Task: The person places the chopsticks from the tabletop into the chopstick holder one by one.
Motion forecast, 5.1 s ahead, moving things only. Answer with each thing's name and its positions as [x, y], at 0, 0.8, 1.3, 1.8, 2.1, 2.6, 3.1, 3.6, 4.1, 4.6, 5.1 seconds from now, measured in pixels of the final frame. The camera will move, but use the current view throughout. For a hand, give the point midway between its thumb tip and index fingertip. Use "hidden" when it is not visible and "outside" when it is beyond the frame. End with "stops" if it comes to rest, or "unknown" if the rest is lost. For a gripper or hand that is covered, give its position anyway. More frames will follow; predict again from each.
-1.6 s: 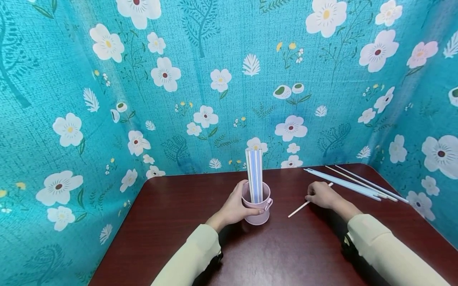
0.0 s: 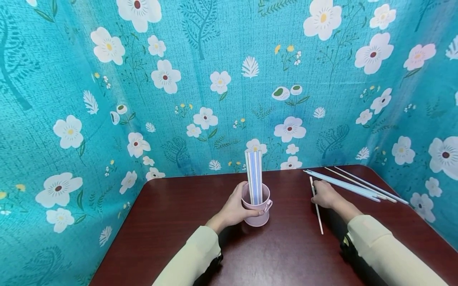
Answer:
cream chopstick: [316, 204] [318, 203] [318, 206] [319, 207] [318, 208] [307, 198] [300, 180] [289, 159] [286, 152] [281, 153] [275, 162]
right hand: [318, 195] [317, 198] [317, 202] [319, 202] [319, 204] [306, 190] [302, 172] [292, 155] [290, 148] [285, 150] [278, 159]

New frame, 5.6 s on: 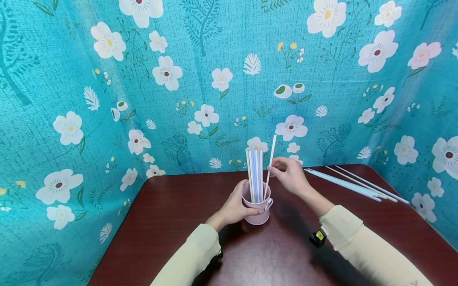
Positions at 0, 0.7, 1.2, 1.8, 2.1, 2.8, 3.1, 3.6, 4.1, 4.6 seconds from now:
right hand: [272, 167] [267, 177] [267, 180] [267, 179] [271, 177] [307, 171] [325, 173] [344, 182] [349, 185] [349, 188]

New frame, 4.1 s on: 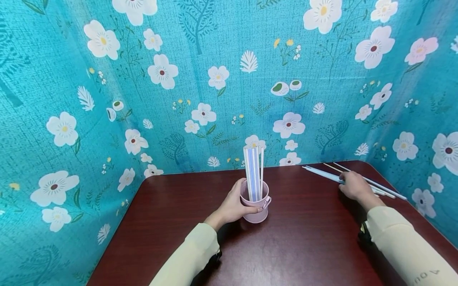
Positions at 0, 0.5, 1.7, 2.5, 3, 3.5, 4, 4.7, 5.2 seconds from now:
blue chopstick: [339, 181] [338, 181] [321, 189] [311, 195] [306, 197] [305, 198] [303, 199] [305, 201] [306, 204]
right hand: [346, 182] [347, 184] [326, 188] [315, 191] [310, 191] [308, 190] [306, 192] [306, 194] [306, 198]

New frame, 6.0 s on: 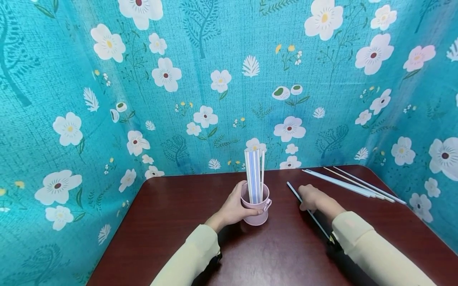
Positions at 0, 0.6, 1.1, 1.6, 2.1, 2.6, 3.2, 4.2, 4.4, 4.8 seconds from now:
blue chopstick: [308, 211] [303, 202] [296, 190] [293, 178] [288, 165] [284, 153] [277, 162] [266, 175] stops
right hand: [306, 205] [303, 198] [300, 186] [297, 177] [292, 163] [287, 154] [280, 165] [269, 183] stops

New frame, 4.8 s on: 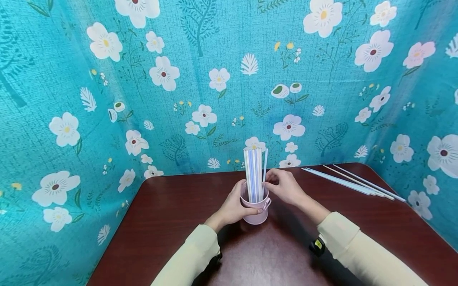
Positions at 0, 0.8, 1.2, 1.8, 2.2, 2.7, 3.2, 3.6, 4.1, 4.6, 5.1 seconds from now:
pale blue-green chopstick: [337, 181] [337, 181] [337, 181] [335, 181] [335, 181] [332, 183] [323, 187] [316, 194] [307, 201] [309, 204] [308, 205]
right hand: [268, 182] [289, 172] [312, 175] [339, 181] [341, 183] [339, 186] [331, 189] [323, 191] [311, 195] stops

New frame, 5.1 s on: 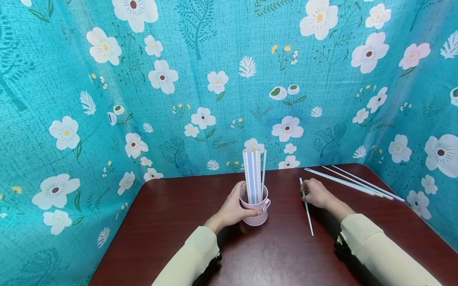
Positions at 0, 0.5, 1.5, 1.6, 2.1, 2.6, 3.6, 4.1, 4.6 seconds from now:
pale blue-green chopstick: [306, 206] [307, 209] [307, 210] [306, 211] [302, 201] [296, 185] [283, 153] [279, 162] [276, 168]
right hand: [307, 196] [306, 199] [304, 203] [304, 203] [302, 194] [300, 175] [288, 150] [285, 157] [282, 166]

